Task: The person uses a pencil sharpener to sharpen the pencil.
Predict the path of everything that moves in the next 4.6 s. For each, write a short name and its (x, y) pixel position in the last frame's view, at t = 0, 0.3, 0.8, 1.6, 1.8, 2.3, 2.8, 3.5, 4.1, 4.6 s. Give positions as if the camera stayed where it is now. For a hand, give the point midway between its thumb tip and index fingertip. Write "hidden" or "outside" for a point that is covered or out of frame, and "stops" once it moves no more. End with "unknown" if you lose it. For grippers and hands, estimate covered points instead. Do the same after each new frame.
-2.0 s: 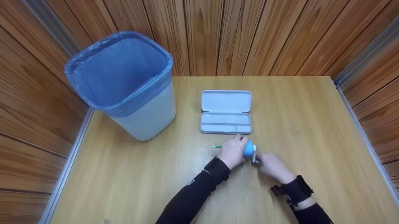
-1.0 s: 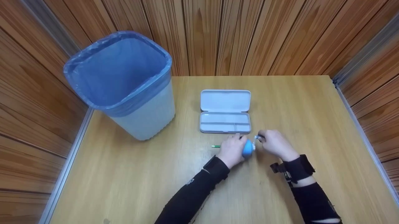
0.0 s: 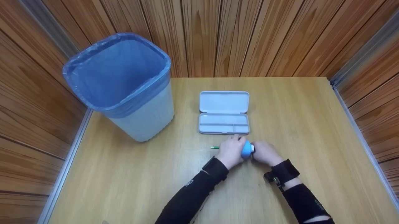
pencil sharpener crank handle: (253, 149) (253, 154) (253, 159) (258, 146) (256, 138) (253, 143) (254, 154) (254, 160) (258, 154) (258, 146)
right hand: (257, 153) (257, 156) (261, 164) (262, 148) (260, 142) (255, 145) (258, 156) (261, 166) (262, 157) (262, 148)

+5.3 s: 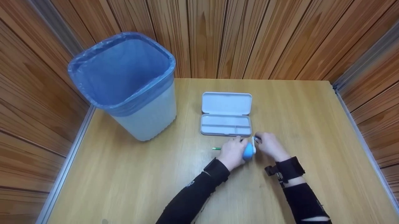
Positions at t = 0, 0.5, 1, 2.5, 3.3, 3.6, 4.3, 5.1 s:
pencil sharpener crank handle: (256, 139) (255, 151) (254, 161) (257, 139) (255, 148) (255, 155) (256, 163) (259, 145)
right hand: (259, 142) (258, 154) (260, 164) (261, 141) (257, 151) (259, 158) (263, 168) (263, 147)

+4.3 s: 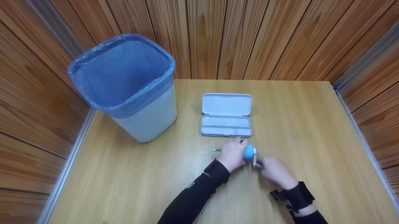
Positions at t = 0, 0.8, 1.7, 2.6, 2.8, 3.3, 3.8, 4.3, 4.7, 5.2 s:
pencil sharpener crank handle: (256, 164) (260, 146) (255, 145) (255, 163) (257, 164) (261, 151) (257, 139) (255, 148) (255, 160) (257, 164)
right hand: (263, 169) (264, 148) (257, 147) (262, 167) (263, 168) (265, 154) (261, 142) (257, 150) (260, 163) (264, 168)

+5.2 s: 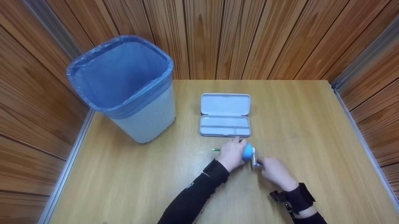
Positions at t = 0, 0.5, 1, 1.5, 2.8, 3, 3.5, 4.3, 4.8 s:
pencil sharpener crank handle: (256, 163) (259, 150) (257, 141) (254, 139) (257, 162) (258, 160) (260, 150) (255, 139) (254, 152)
right hand: (263, 168) (263, 153) (261, 143) (258, 142) (261, 166) (262, 163) (263, 153) (258, 142) (258, 156)

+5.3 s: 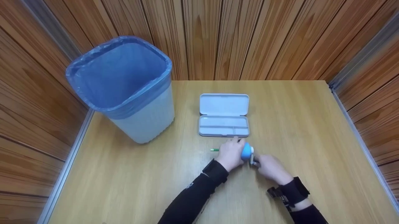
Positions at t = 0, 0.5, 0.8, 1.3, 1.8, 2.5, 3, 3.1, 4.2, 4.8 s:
pencil sharpener crank handle: (253, 162) (257, 159) (259, 150) (255, 139) (253, 146) (253, 160) (256, 161) (256, 161) (253, 144) (253, 158)
right hand: (259, 165) (262, 162) (262, 153) (258, 141) (256, 148) (259, 164) (263, 166) (263, 164) (255, 147) (258, 162)

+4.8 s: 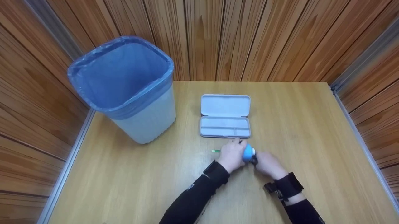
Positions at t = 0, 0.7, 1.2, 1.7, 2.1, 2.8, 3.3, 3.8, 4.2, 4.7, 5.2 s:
pencil sharpener crank handle: (254, 159) (257, 163) (259, 151) (257, 140) (254, 140) (254, 156) (254, 162) (257, 162) (259, 150) (256, 140) (254, 149)
right hand: (259, 164) (263, 167) (264, 154) (260, 144) (258, 143) (258, 158) (261, 167) (263, 166) (263, 153) (258, 142) (257, 152)

